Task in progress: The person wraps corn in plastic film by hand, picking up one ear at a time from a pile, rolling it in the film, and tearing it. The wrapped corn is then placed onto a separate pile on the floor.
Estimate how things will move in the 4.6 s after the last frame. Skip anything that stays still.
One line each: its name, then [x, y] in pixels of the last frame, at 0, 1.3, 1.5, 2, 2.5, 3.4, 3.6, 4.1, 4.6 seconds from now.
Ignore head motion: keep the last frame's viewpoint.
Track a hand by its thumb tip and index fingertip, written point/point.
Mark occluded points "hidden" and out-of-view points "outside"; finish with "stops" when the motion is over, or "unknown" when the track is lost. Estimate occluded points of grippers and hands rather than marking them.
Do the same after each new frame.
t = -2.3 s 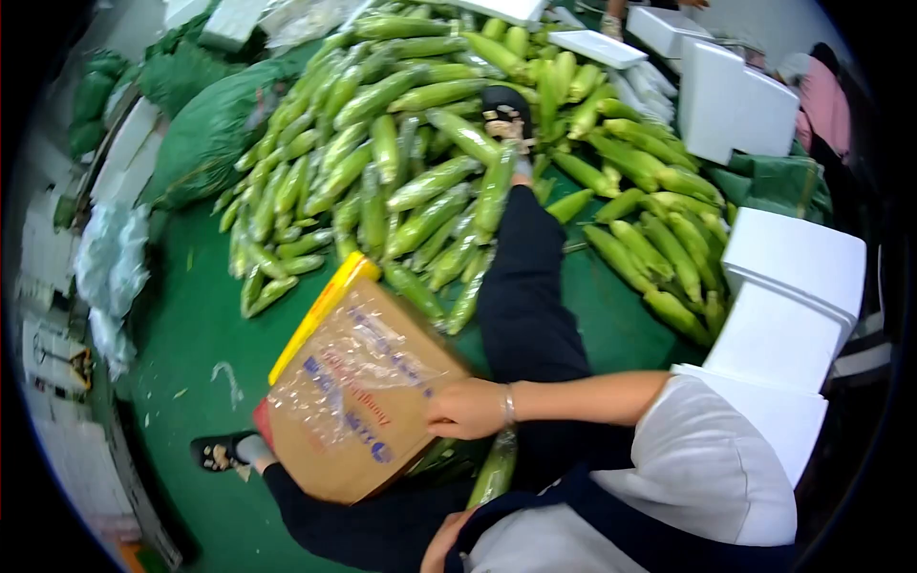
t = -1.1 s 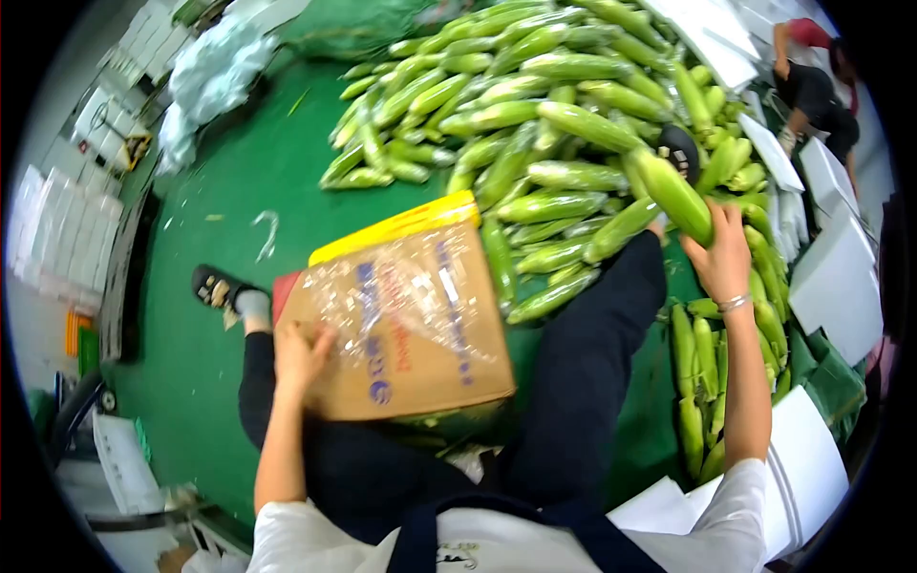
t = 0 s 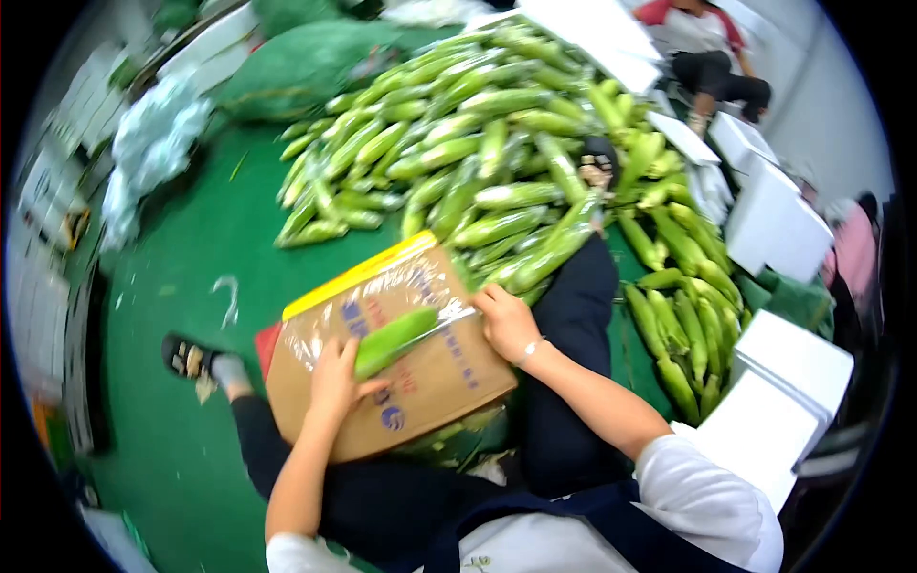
ear of corn: [394, 341] [508, 468] [501, 406] [531, 189] [542, 151] stops
ear of corn: hidden hidden [675, 305] [681, 310] [643, 200] [386, 345] [393, 339] [416, 416] [405, 358]
left hand: [383, 382]/[359, 344] [483, 489]/[488, 493] [506, 429]/[490, 416] [565, 169]/[562, 177] [335, 377]/[304, 368] [382, 367]/[359, 337] [387, 374]/[356, 337] [424, 442]/[396, 415] [397, 387]/[369, 365]
right hand: [485, 316]/[476, 303] [448, 407]/[438, 388] [556, 341]/[547, 357] [641, 298]/[641, 292] [640, 237]/[659, 191] [422, 364]/[420, 323] [474, 347]/[470, 337] [424, 380]/[428, 370] [354, 344]/[362, 352]

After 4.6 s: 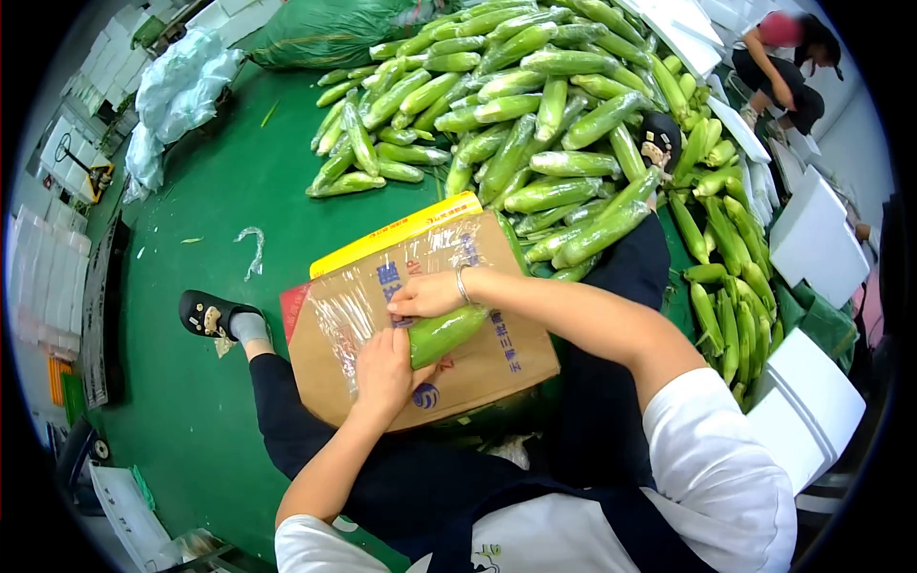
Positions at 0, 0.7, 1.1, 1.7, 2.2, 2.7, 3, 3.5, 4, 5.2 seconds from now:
ear of corn: [446, 334] [551, 415] [561, 314] [608, 160] stops
ear of corn: hidden hidden [793, 355] [706, 279] [349, 346] [399, 344] [429, 357] [421, 351] [513, 421] hidden
left hand: [433, 365]/[405, 339] [553, 461]/[538, 438] [707, 326]/[681, 278] [431, 277]/[410, 267] [359, 379]/[349, 391] [420, 369]/[390, 328] [414, 376]/[398, 344] [404, 361]/[379, 326] [499, 435]/[490, 456] [467, 218]/[450, 206]
right hand: [391, 315]/[397, 322] [583, 348]/[577, 370] [646, 308]/[626, 310] [698, 309]/[714, 285] [417, 315]/[396, 273] [477, 337]/[476, 305] [512, 280]/[511, 277] [429, 286]/[434, 277] [426, 363]/[405, 332] [683, 326]/[691, 302]

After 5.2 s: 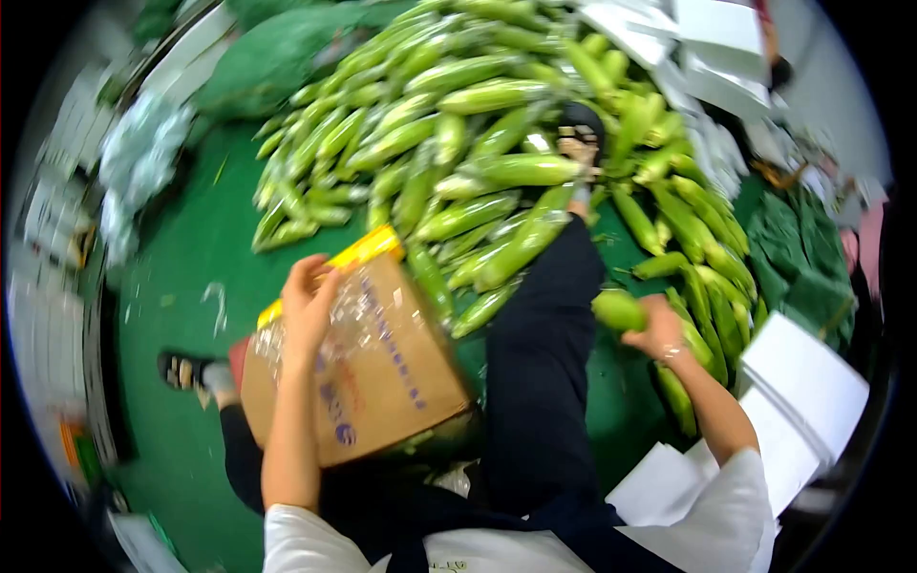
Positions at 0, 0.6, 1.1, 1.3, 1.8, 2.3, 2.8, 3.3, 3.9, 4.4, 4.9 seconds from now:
ear of corn: [619, 309] [340, 316] [372, 321] [361, 330] [374, 368] [422, 433] [479, 539] [416, 323] [508, 44] [574, 52] [574, 52]
ear of corn: hidden hidden hidden hidden hidden hidden hidden [729, 347] [685, 333] [265, 358] [290, 402]
left hand: [337, 274]/[326, 263] [259, 398]/[268, 411] [321, 377]/[291, 340] [320, 384]/[294, 355] [323, 403]/[291, 372] [388, 456]/[387, 455] [431, 544]/[423, 529] [504, 321]/[489, 268] [483, 163]/[469, 149] [313, 422]/[282, 424] [290, 383]/[296, 377]
right hand: [624, 337]/[631, 309] [320, 347]/[295, 317] [368, 360]/[366, 345] [388, 309]/[377, 303] [345, 331]/[349, 320] [340, 410]/[321, 375] [496, 510]/[499, 509] [523, 357]/[508, 388] [688, 363]/[701, 336] [331, 359]/[313, 319] [346, 407]/[315, 376]

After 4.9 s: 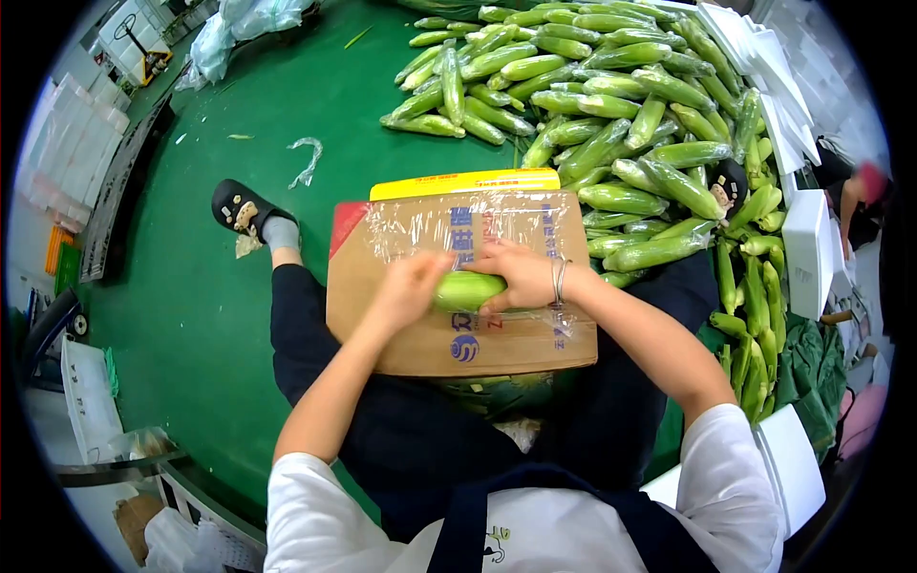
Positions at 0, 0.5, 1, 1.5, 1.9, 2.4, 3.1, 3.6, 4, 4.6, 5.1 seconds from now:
ear of corn: [470, 291] [515, 307] [486, 272] [515, 385] [610, 363] [687, 290] [692, 142] stops
ear of corn: hidden hidden hidden [699, 432] [699, 432] [699, 432] [740, 323] [470, 250] [501, 240] [497, 367] [527, 313]
left hand: [451, 269]/[448, 266] [474, 341]/[473, 294] [462, 298]/[453, 246] [519, 414]/[502, 397] [630, 425]/[632, 376] [727, 282]/[719, 289] [412, 274]/[387, 256] [388, 299]/[386, 322] [474, 251]/[462, 222] [479, 390]/[483, 342] [505, 333]/[496, 289]
right hand: [495, 320]/[469, 274] [590, 251]/[586, 249] [452, 241]/[459, 242] [465, 314]/[459, 274] [667, 351]/[671, 344] [716, 354]/[714, 353] [735, 324]/[751, 309] [485, 275]/[484, 233] [519, 279]/[520, 240] [525, 350]/[538, 329] [458, 285]/[460, 292]

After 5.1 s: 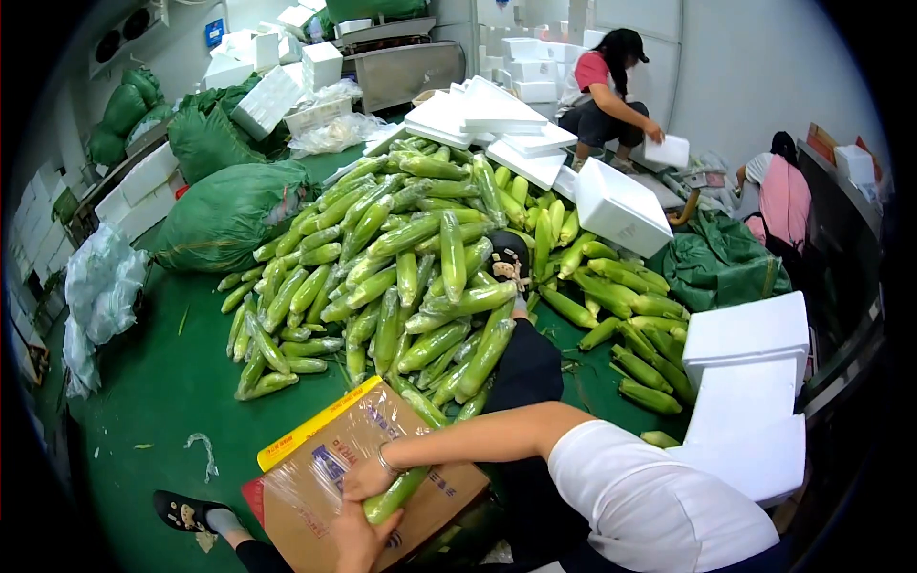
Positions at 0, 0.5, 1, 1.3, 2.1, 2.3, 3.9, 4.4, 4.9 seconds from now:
ear of corn: [397, 491] [486, 544] [516, 370] [502, 203] hidden hidden hidden hidden hidden
ear of corn: [662, 440] [662, 440] [662, 440] [654, 434] [317, 469] [340, 489] [423, 521] [478, 518] [460, 336]
left hand: [396, 513]/[364, 491] [481, 569]/[471, 570] [504, 346]/[506, 351] [497, 238]/[498, 235] [348, 535]/[331, 550] [300, 539]/[315, 555] [424, 535]/[406, 523] [492, 532]/[477, 527] [509, 304]/[499, 307]
right hand: [346, 501]/[357, 503] [497, 496]/[498, 499] [579, 386]/[581, 388] [674, 450]/[674, 444] [357, 472]/[321, 446] [376, 491]/[337, 471] [367, 522]/[350, 509] [509, 461]/[507, 474] [588, 369]/[584, 377]

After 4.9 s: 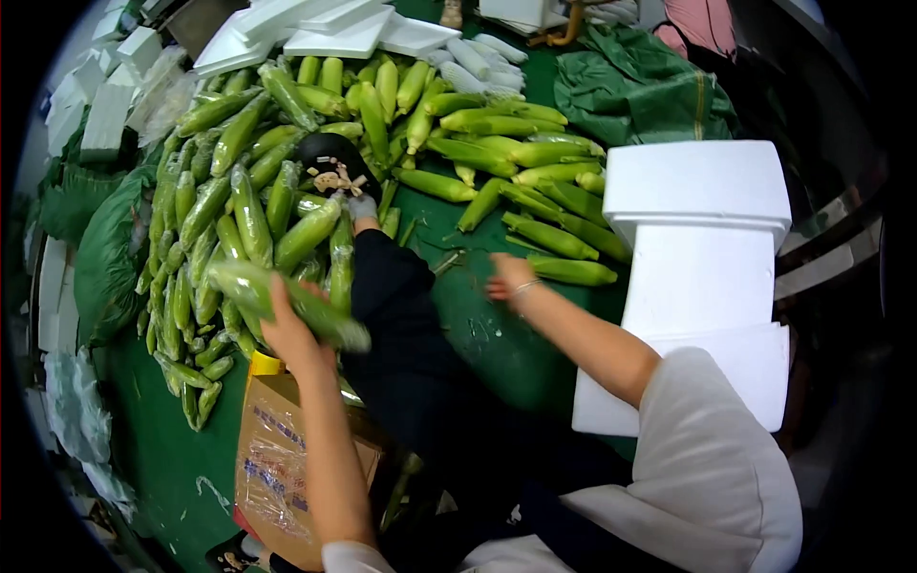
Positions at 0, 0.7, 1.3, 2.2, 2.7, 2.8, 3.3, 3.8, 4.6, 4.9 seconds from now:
ear of corn: [287, 304] [230, 155] [230, 155] [230, 155] [230, 155] [230, 155] [230, 155] [230, 155] hidden hidden
ear of corn: [570, 271] [313, 343] [231, 463] [274, 495] [331, 521] [316, 522] [311, 483] [389, 513] [201, 140] [235, 146]
left hand: [279, 277]/[284, 273] [252, 456]/[244, 448] [284, 542]/[271, 551] [290, 511]/[260, 503] [343, 534]/[309, 524] [325, 533]/[290, 524] [319, 505]/[295, 504] [395, 551]/[380, 542] [153, 214]/[177, 189] [236, 434]/[246, 431]
right hand: [467, 268]/[471, 274] [339, 315]/[308, 334] [258, 482]/[244, 458] [299, 499]/[278, 486] [329, 512]/[315, 501] [317, 522]/[301, 505] [287, 513]/[285, 497] [354, 479]/[359, 478] [523, 213]/[533, 191] [478, 221]/[479, 198]

